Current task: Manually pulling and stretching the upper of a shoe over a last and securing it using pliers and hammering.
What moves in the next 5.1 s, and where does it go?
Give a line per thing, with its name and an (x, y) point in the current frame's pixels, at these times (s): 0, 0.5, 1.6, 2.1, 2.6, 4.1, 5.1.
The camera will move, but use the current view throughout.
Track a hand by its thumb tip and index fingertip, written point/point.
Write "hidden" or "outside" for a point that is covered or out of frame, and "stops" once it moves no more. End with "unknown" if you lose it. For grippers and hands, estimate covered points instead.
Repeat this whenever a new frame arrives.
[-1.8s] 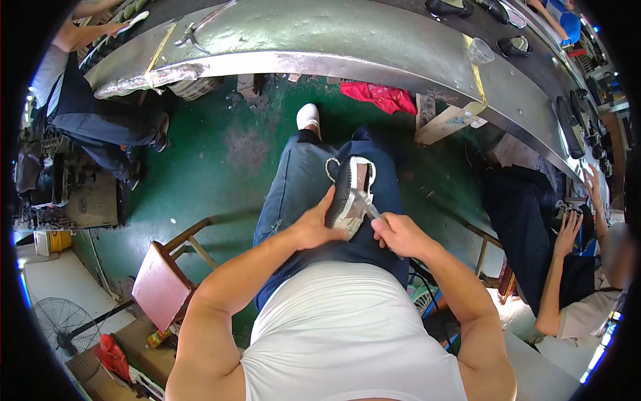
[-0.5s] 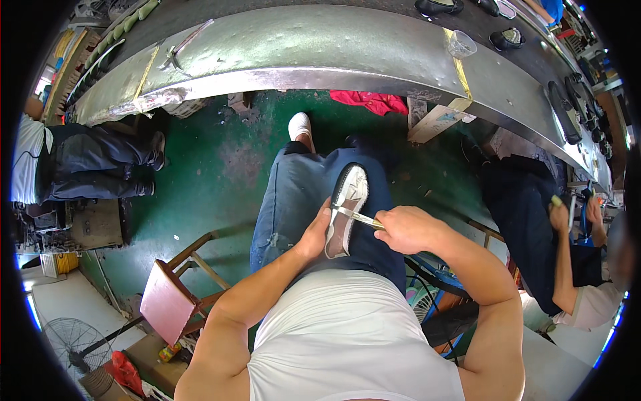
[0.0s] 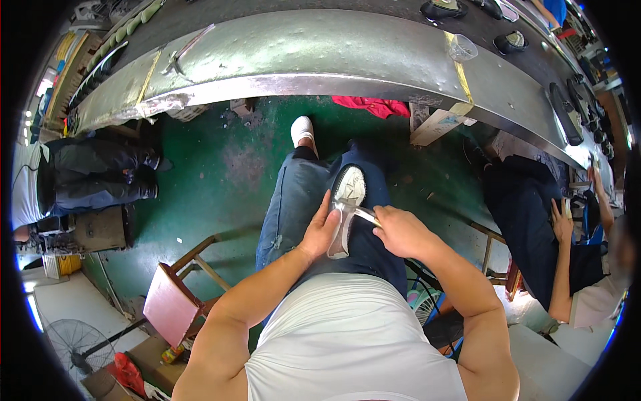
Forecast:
metal lasting pliers: (363, 214) (379, 219) (499, 123) (499, 57) (496, 61) (490, 47) (401, 255)
black and olive shoe on last: (346, 211) (355, 208) (341, 197) outside outside outside outside
black and olive shoe on last: hidden hidden outside outside outside (287, 11) (272, 27)
black and olive shoe on last: hidden hidden outside outside outside (242, 12) (233, 27)
left hand: (337, 211)/(329, 192) (343, 215)/(345, 190) (326, 225)/(323, 185) outside outside (251, 35)/(224, 36) (229, 266)/(217, 268)
right hand: (376, 229)/(381, 219) (378, 236)/(375, 241) (493, 140)/(497, 130) (499, 67)/(509, 65) (497, 72)/(508, 69) (490, 60)/(503, 55) (408, 273)/(410, 259)

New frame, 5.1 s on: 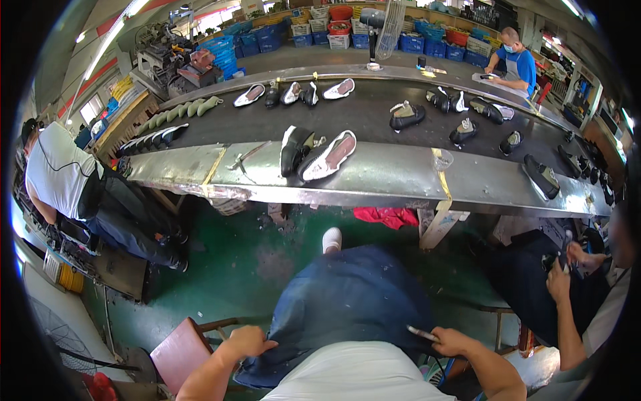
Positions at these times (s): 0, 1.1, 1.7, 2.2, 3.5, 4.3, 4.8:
metal lasting pliers: (424, 334) (417, 304) (404, 299) (372, 285) (361, 290) (361, 294) (356, 282)
black and olive shoe on last: (329, 156) (349, 271) (356, 290) (339, 294) (337, 294) (339, 294) (342, 295)
left hand: (275, 337)/(260, 339) (327, 292)/(317, 266) (359, 264)/(357, 253) (338, 280)/(336, 260) stops
right hand: (430, 347)/(432, 337) (409, 316)/(411, 315) (403, 318)/(402, 314) (364, 311)/(369, 299) (365, 308)/(364, 306) (372, 306)/(372, 297) (361, 295)/(365, 293)

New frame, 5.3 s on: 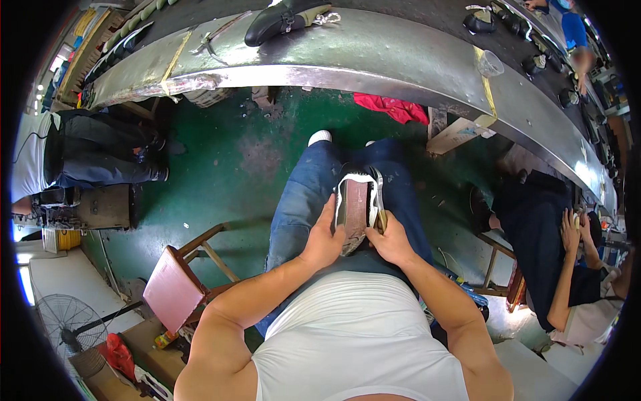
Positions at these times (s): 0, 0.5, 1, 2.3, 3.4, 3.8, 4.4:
metal lasting pliers: (380, 205) (408, 214) (374, 235) (407, 201) (383, 228) (420, 223) (390, 228)
black and olive shoe on last: (356, 209) (369, 213) (369, 217) (366, 204) (368, 207) (366, 191) (354, 207)
left hand: (342, 227)/(331, 194) (358, 245)/(344, 203) (346, 224)/(353, 214) (362, 217)/(363, 192) (356, 240)/(345, 197) (370, 197)/(380, 125) (341, 210)/(341, 215)
right hand: (367, 226)/(373, 221) (409, 240)/(414, 227) (399, 256)/(401, 249) (414, 220)/(418, 223) (391, 243)/(395, 247) (421, 234)/(414, 241) (399, 253)/(397, 248)

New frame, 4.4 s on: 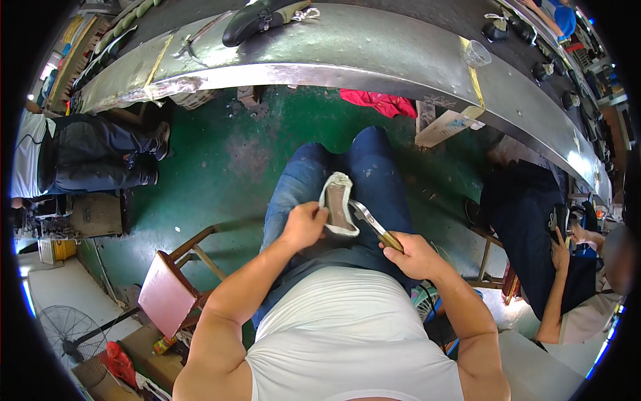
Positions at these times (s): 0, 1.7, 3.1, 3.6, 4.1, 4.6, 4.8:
metal lasting pliers: (376, 226) (379, 222) (379, 242) (376, 223) (397, 222) (390, 219) (391, 215)
black and olive shoe on last: (339, 206) (357, 208) (360, 210) (360, 205) (356, 122) outside outside
left hand: (325, 209)/(326, 214) (353, 192)/(354, 185) (357, 231)/(342, 199) (355, 230)/(338, 193) (344, 104)/(352, 107) outside outside
right hand: (385, 251)/(384, 246) (377, 233)/(370, 238) (393, 254)/(395, 259) (386, 238)/(393, 241) (404, 230)/(391, 242) (402, 224)/(385, 236) (401, 222)/(384, 235)

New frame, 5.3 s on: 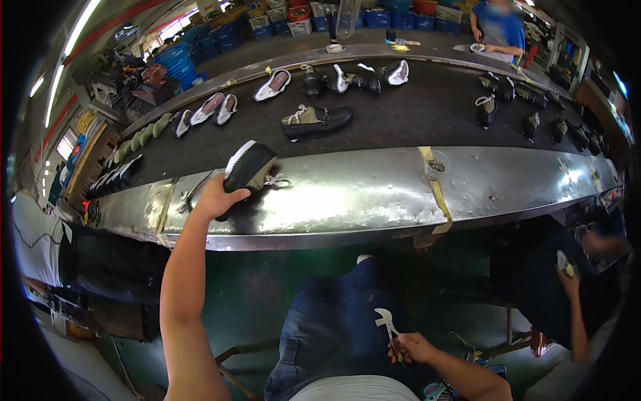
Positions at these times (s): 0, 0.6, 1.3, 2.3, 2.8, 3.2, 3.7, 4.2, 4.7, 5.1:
metal lasting pliers: (392, 332) (394, 328) (399, 337) (353, 343) (380, 366) (332, 354) (367, 325) (383, 362) (367, 355) (366, 354)
black and olive shoe on last: (246, 174) (287, 284) (345, 338) (328, 349) (314, 359) (312, 375) (338, 345) (356, 346) (355, 344) (356, 332)
left hand: (244, 194)/(224, 175) (271, 305)/(281, 288) (354, 317)/(349, 296) (323, 332)/(323, 309) (325, 372)/(299, 333) (331, 388)/(303, 367) (329, 337)/(329, 323) (341, 366)/(348, 334) (335, 349)/(346, 333) (331, 328)/(342, 329)
right hand: (401, 334)/(388, 346) (403, 331)/(392, 344) (396, 354)/(394, 353) (360, 366)/(360, 354) (373, 379)/(372, 364) (322, 372)/(318, 351) (346, 351)/(364, 333) (392, 376)/(389, 366) (385, 366)/(384, 352) (376, 370)/(378, 359)

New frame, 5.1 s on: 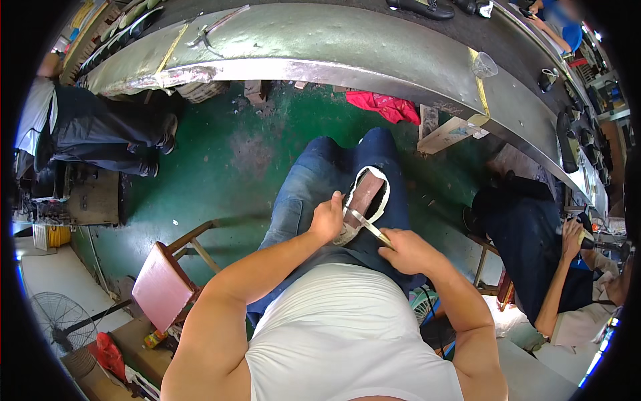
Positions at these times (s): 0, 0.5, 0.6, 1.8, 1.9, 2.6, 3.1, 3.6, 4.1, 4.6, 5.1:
metal lasting pliers: (373, 230) (397, 211) (392, 194) (415, 220) (414, 222) (387, 223) (390, 208) (383, 210) (391, 215) (394, 197) (406, 229)
black and olive shoe on last: (362, 205) (366, 204) (367, 205) (362, 188) (357, 197) (359, 210) (368, 211) (362, 203) (367, 207) (372, 218) (372, 214)
left hand: (337, 193)/(344, 200) (357, 215)/(365, 192) (362, 216)/(371, 191) (372, 183)/(364, 140) (381, 171)/(372, 143) (348, 196)/(346, 195) (356, 192)/(352, 193) (362, 188)/(353, 182) (373, 191)/(365, 186) (384, 202)/(373, 196) (386, 205)/(376, 198)
right hand: (380, 250)/(383, 239) (398, 229)/(403, 225) (393, 216)/(398, 214) (417, 230)/(406, 240) (414, 232)/(405, 242) (390, 242)/(393, 239) (398, 230)/(404, 233) (382, 224)/(383, 227) (393, 230)/(386, 235) (402, 209)/(406, 220) (414, 247)/(415, 248)

